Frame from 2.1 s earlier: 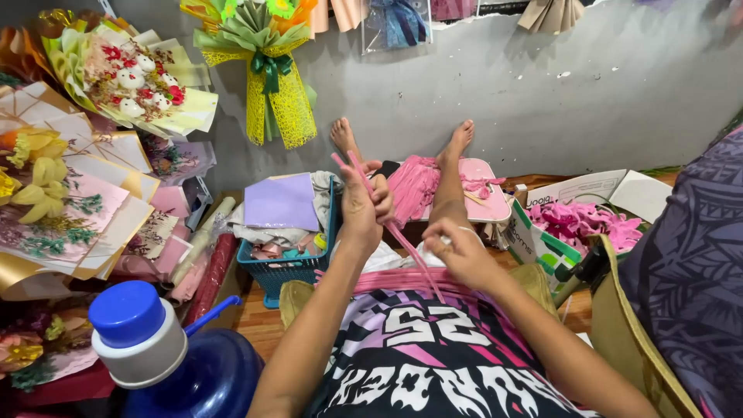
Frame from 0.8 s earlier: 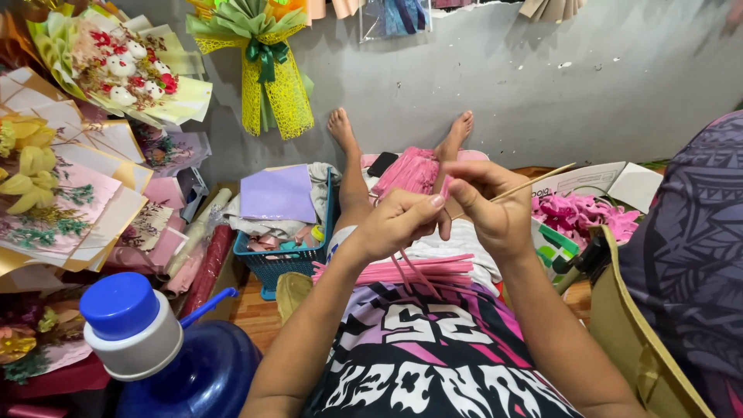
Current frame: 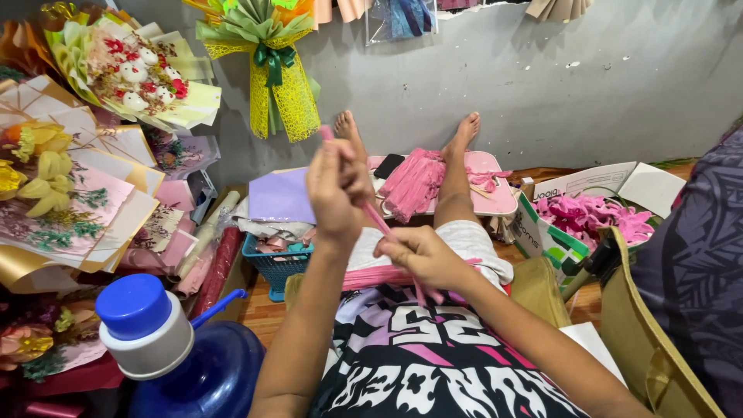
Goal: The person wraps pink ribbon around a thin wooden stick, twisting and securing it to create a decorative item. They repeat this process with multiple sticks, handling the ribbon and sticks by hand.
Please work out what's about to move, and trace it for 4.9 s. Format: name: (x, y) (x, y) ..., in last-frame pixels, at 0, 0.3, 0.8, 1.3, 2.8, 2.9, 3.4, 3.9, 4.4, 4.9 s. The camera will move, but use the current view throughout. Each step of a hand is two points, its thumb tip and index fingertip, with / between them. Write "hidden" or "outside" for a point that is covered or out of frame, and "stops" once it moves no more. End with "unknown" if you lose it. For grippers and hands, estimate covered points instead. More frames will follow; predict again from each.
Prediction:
thin wooden stick: (455, 208) (433, 213) (445, 213) hidden (489, 191) (492, 190) (504, 189) (507, 196) (503, 214) (503, 219)
pink pipe-cleaner craft piece: (371, 211) (313, 195) (287, 199) (365, 212) (428, 213) (430, 212) (434, 205) (437, 202) (433, 227) (428, 232)
left hand: (325, 144)/(350, 155) (218, 148)/(241, 151) (195, 158)/(216, 159) (287, 149)/(305, 154) (426, 180)/(440, 190) (423, 184)/(435, 196) (432, 186)/(432, 210) (438, 190)/(434, 212) (445, 199)/(449, 229) (443, 205)/(446, 233)
right hand: (380, 246)/(384, 262) (410, 219)/(402, 233) (418, 220)/(417, 227) (408, 228)/(393, 235) (437, 190)/(435, 181) (446, 186)/(442, 180) (448, 185)/(443, 177) (448, 192)/(448, 183) (462, 188)/(458, 191) (458, 196)/(454, 191)

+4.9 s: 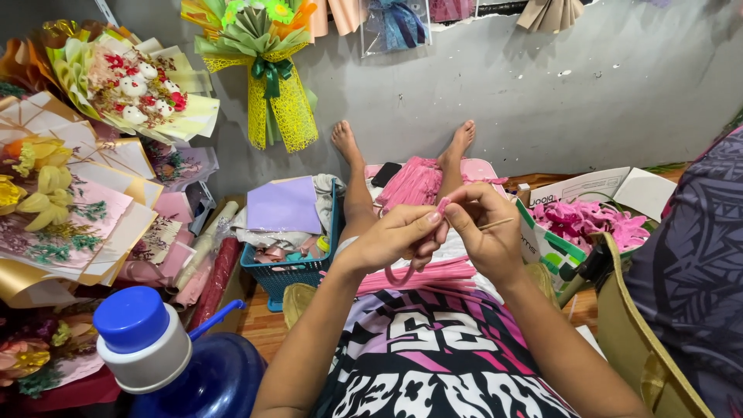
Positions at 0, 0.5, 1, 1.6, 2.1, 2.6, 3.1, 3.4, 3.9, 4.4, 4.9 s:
thin wooden stick: (495, 224) (483, 230) (459, 214) (435, 198) (424, 196) (436, 199) (453, 202) (455, 207) (458, 202) (466, 208) (474, 214)
pink pipe-cleaner craft piece: (423, 238) (430, 239) (443, 214) (416, 189) (487, 244) (522, 302) (389, 196) (394, 201) (402, 204) (410, 208) (411, 212)
left hand: (437, 211)/(440, 239) (443, 215)/(450, 233) (444, 217)/(450, 213) (414, 183)/(429, 180) (493, 247)/(508, 240) (509, 301)/(535, 307) (346, 160)/(354, 160) (349, 170)/(355, 165) (364, 175)/(370, 172) (375, 176)/(382, 174) (397, 175)/(406, 172)
right hand: (450, 203)/(447, 198) (454, 204)/(448, 207) (457, 201)/(450, 204) (427, 211)/(424, 215) (431, 201)/(424, 212) (482, 189)/(485, 200) (437, 198)/(425, 208) (426, 220)/(430, 203) (432, 207)/(437, 206) (435, 210)/(434, 196) (443, 211)/(442, 210)

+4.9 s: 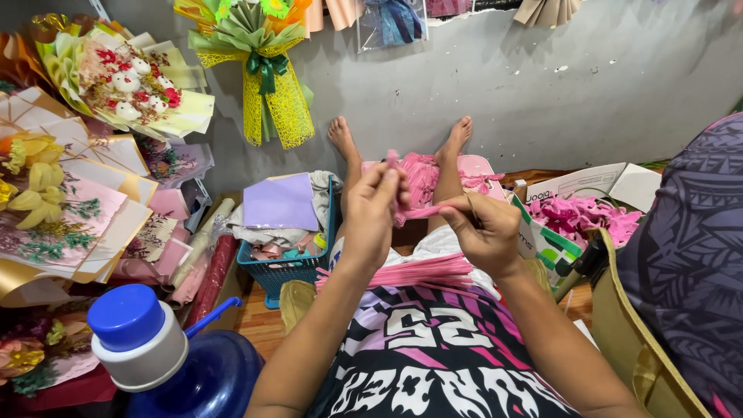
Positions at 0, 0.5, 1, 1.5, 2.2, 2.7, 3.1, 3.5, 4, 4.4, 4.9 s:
thin wooden stick: (471, 210) (484, 204) (482, 202) (489, 219) (474, 197) (466, 190) (425, 196) (424, 201) (416, 210) (410, 217) (429, 236)
pink pipe-cleaner craft piece: (409, 209) (445, 200) (446, 209) (453, 223) (446, 213) (420, 187) (407, 185) (416, 191) (464, 227) (412, 191) (416, 199)
left hand: (394, 172)/(403, 168) (445, 200)/(459, 200) (441, 201)/(459, 214) (449, 224)/(446, 248) (447, 208)/(455, 212) (418, 189)/(436, 188) (403, 173)/(423, 178) (417, 184)/(436, 190) (456, 224)/(473, 210) (404, 189)/(414, 186) (410, 192)/(428, 206)
right hand: (440, 208)/(440, 207) (452, 194)/(454, 195) (452, 193)/(450, 193) (451, 226)/(444, 215) (448, 195)/(438, 204) (456, 191)/(438, 183) (430, 201)/(430, 227) (424, 201)/(434, 226) (433, 219)/(423, 215) (416, 222)/(409, 218) (413, 221)/(416, 226)

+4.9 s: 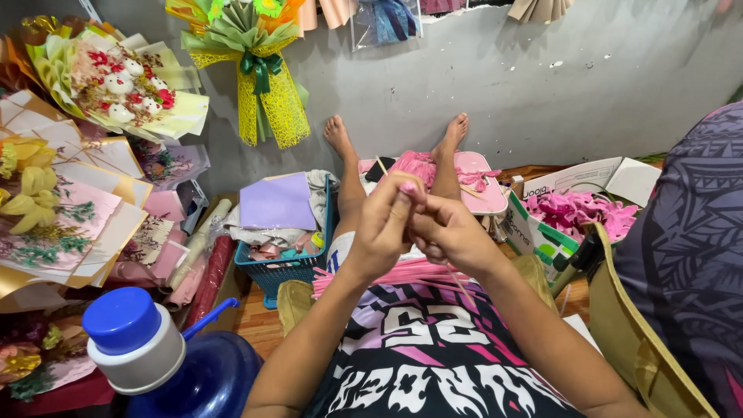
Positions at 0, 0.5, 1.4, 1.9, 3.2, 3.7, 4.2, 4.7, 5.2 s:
thin wooden stick: (425, 232) (425, 280) (413, 240) (416, 243) (434, 238) (541, 146) (406, 213) (410, 220) (412, 222)
pink pipe-cleaner craft piece: (411, 195) (405, 191) (388, 212) (395, 223) (391, 223) (390, 222) (405, 234) stops
single pink pipe cleaner: hidden hidden hidden hidden hidden (503, 135) (398, 214) (407, 204) (396, 197)
left hand: (404, 188)/(423, 202) (403, 188)/(419, 204) (385, 205)/(393, 211) (396, 222)/(402, 231) (396, 225)/(396, 230) (394, 227)/(393, 233) (408, 229)/(411, 222) (408, 230)/(408, 228) (412, 236)/(420, 232)
right hand: (409, 217)/(411, 222) (395, 234)/(393, 232) (413, 262)/(413, 259) (419, 257)/(418, 258) (449, 255)/(449, 256) (514, 173)/(516, 164) (412, 238)/(412, 222) (417, 235)/(417, 223) (411, 236)/(409, 222)

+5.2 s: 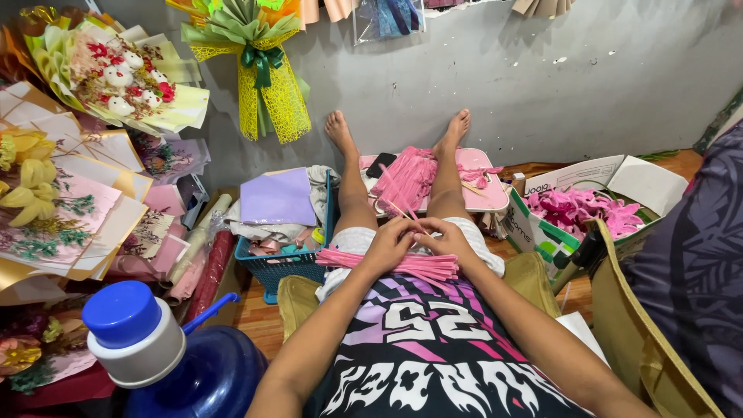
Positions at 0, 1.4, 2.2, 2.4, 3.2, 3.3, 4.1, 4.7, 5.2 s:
thin wooden stick: (414, 219) (415, 225) (409, 217) (418, 226) (417, 208) (433, 203) (444, 185) (425, 209) (419, 210)
single pink pipe cleaner: (398, 194) (403, 218) (412, 228) (414, 231) (429, 229) (440, 207) (386, 198) (376, 199) (388, 203)
left hand: (414, 234)/(422, 230) (416, 234)/(420, 230) (407, 223)/(407, 219) (413, 228)/(414, 221) (419, 245)/(423, 241) (415, 240)/(420, 234) (415, 238)/(417, 229) (414, 234)/(410, 217) (411, 225)/(406, 225)
right hand: (414, 234)/(411, 220) (417, 235)/(416, 231) (418, 226)/(418, 221) (418, 231)/(416, 225) (424, 227)/(425, 221) (438, 220)/(437, 217) (433, 212)/(431, 203) (423, 233)/(416, 228) (419, 238)/(410, 233)

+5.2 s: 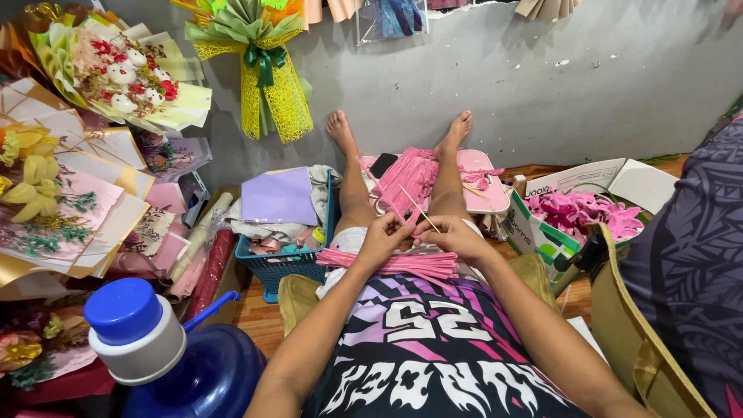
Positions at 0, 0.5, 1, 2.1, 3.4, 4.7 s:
thin wooden stick: (420, 210) (414, 216) (429, 202) (398, 233) (471, 195) (453, 195)
pink pipe-cleaner craft piece: (406, 226) (403, 223) (400, 223) (391, 224) (423, 224) (420, 222)
single pink pipe cleaner: (389, 203) (391, 180) (406, 186) (384, 198) (448, 226) (447, 233)
left hand: (412, 225)/(407, 225) (411, 221)/(414, 213) (408, 220)/(407, 235) (392, 211)/(398, 230) (419, 236)/(429, 224) (415, 231)/(426, 223)
right hand: (419, 238)/(411, 233) (416, 245)/(405, 236) (428, 232)/(421, 229) (400, 258)/(401, 252) (448, 191)/(448, 187) (432, 205)/(431, 198)

